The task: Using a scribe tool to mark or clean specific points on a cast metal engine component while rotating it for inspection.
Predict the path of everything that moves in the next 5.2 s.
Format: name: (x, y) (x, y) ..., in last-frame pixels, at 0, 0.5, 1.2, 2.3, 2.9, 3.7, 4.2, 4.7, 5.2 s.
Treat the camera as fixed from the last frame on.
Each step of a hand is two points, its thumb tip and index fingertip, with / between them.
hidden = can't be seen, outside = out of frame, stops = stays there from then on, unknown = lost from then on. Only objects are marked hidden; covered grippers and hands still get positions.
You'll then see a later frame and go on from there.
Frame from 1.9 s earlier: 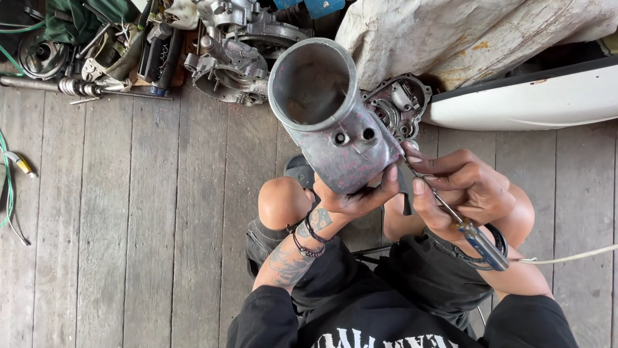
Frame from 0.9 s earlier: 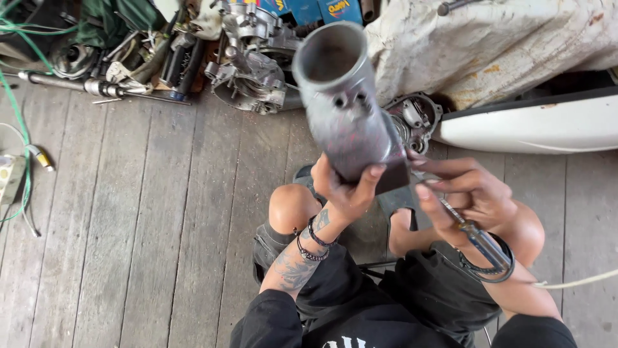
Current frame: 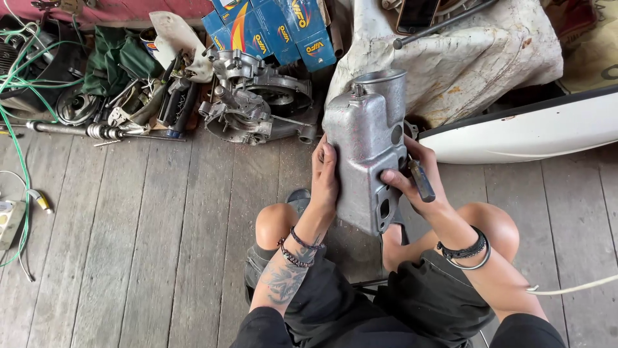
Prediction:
cast metal housing with flared round intake: (367, 153) (378, 146) (387, 142) (414, 129) (411, 130) (410, 130) (408, 130) (407, 131) (403, 132)
blue-handled screwdriver (scribe tool): (414, 168) (439, 160) (447, 165) (475, 172) stops
left hand: (323, 152)/(330, 134) (357, 154)/(332, 119) (384, 185)/(391, 146) (387, 173)/(380, 159) (381, 172)/(375, 166) (377, 169)/(368, 162) stops
right hand: (383, 173)/(396, 137) (411, 130)/(417, 129) (419, 136)/(415, 127) (438, 150)/(456, 117) (433, 152)/(454, 120) (429, 150)/(454, 119) stops

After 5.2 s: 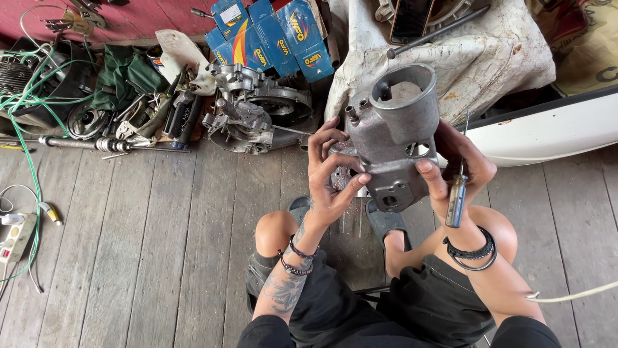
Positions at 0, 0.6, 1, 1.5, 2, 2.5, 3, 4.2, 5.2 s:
cast metal housing with flared round intake: (394, 138) (395, 137) (396, 138) (381, 147) (371, 155) (368, 160) (374, 157) (378, 146) (367, 158)
blue-handled screwdriver (scribe tool): (461, 176) (462, 176) (463, 178) (451, 178) (436, 176) (429, 182) (434, 179) (444, 175) (431, 185)
left hand: (369, 175)/(360, 168) (365, 174)/(357, 171) (346, 163)/(354, 163) (369, 177)/(359, 137) (368, 168)/(305, 109) (333, 156)/(320, 121) (319, 143)/(326, 141) (367, 169)/(338, 123) (335, 162)/(324, 114)
right hand: (418, 157)/(439, 124) (420, 157)/(441, 124) (423, 160)/(443, 127) (407, 167)/(426, 129) (388, 168)/(404, 132) (382, 173)/(397, 139) (388, 170)/(405, 135) (396, 163)/(419, 127) (383, 178)/(403, 139)

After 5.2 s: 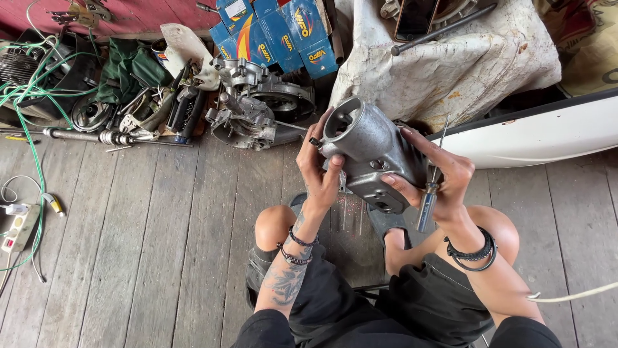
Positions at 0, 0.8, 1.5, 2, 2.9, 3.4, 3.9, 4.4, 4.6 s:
cast metal housing with flared round intake: (370, 155) (366, 157) (368, 155) (345, 145) (343, 133) stops
blue-handled screwdriver (scribe tool): (433, 184) (419, 191) (432, 180) (463, 172) (382, 177) (372, 180) stops
left hand: (337, 158)/(328, 110) (335, 158)/(326, 114) (357, 163)/(325, 122) (304, 143)/(327, 128) (324, 142)/(332, 135) (323, 140)/(329, 141) (328, 138)/(330, 143) stops
right hand: (385, 176)/(406, 137) (376, 180)/(395, 141) (383, 171)/(402, 134) (454, 136)/(426, 103) (368, 149)/(370, 143) (352, 152)/(359, 157) stops

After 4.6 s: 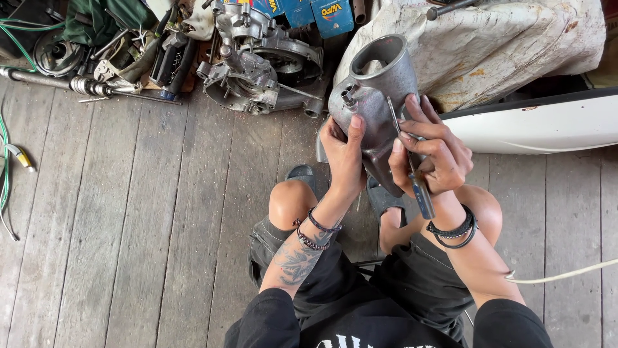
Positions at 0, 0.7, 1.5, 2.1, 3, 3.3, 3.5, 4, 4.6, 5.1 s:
cast metal housing with flared round intake: (378, 111) (379, 112) (380, 112) (379, 111) (381, 112) (382, 113) (381, 114) (384, 122) (392, 118) (382, 112)
blue-handled screwdriver (scribe tool): (412, 173) (410, 169) (413, 170) (412, 170) (414, 172) (423, 170) (419, 178) (428, 190) (450, 173) (484, 160)
left hand: (359, 115)/(357, 122) (359, 115)/(359, 123) (361, 114)/(360, 127) (361, 114)/(359, 125) (361, 116)/(361, 126) (360, 119)/(358, 131) (359, 119)/(358, 131) (359, 131)/(361, 132) (358, 125)/(362, 114) (352, 114)/(361, 119)
right hand: (395, 135)/(396, 139) (395, 135)/(396, 139) (396, 135)/(396, 139) (396, 134)/(396, 137) (397, 135)/(397, 140) (408, 134)/(410, 137) (403, 136)/(405, 142) (407, 157)/(408, 162) (441, 143)/(449, 140) (453, 132)/(454, 123)

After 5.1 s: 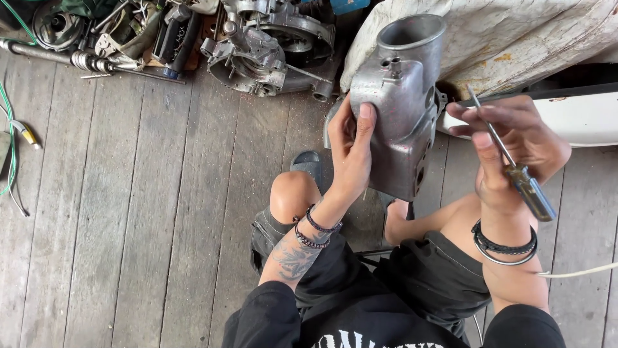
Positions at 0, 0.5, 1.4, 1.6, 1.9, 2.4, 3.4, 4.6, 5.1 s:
cast metal housing with flared round intake: (399, 106) (387, 96) (379, 98) (378, 97) (379, 94) (378, 93) (371, 93) stops
blue-handled screwdriver (scribe tool): (512, 165) (428, 194) (419, 206) (430, 207) (443, 211) (443, 208) (443, 200) (436, 198) (437, 199)
left hand: (366, 107)/(375, 112) (362, 109)/(367, 124) (364, 116)/(359, 138) (365, 118)/(360, 139) (371, 122)/(362, 143) (369, 119)/(361, 139) (363, 117)/(359, 139) (361, 114)/(357, 137) (359, 113)/(355, 135)
right hand: (479, 133)/(481, 122) (408, 159)/(416, 164) (405, 164)/(406, 178) (401, 170)/(415, 184) (406, 167)/(418, 186) (408, 167)/(417, 184) (403, 169)/(415, 177) (399, 168)/(407, 174) (398, 172)/(406, 177)

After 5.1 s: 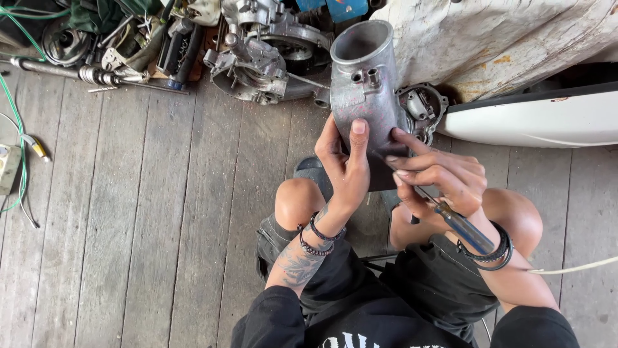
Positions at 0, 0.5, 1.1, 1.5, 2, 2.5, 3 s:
cast metal housing with flared round intake: (367, 104) (370, 109) (391, 118) (402, 133) (407, 135) (399, 136) (401, 134)
blue-handled screwdriver (scribe tool): (437, 205) (448, 200) (482, 181) (511, 166) (491, 154) (479, 160) (515, 168)
left hand: (357, 121)/(354, 143) (359, 121)/(361, 138) (416, 138)/(366, 126) (394, 120)/(377, 102) (419, 131)/(419, 124) (403, 125)/(409, 124) (405, 130)/(404, 130)
right hand: (398, 178)/(406, 183) (410, 165)/(413, 173) (453, 141)/(464, 150) (466, 144)/(468, 144) (442, 138)/(446, 137) (439, 144)/(440, 139) (489, 156)/(449, 160)

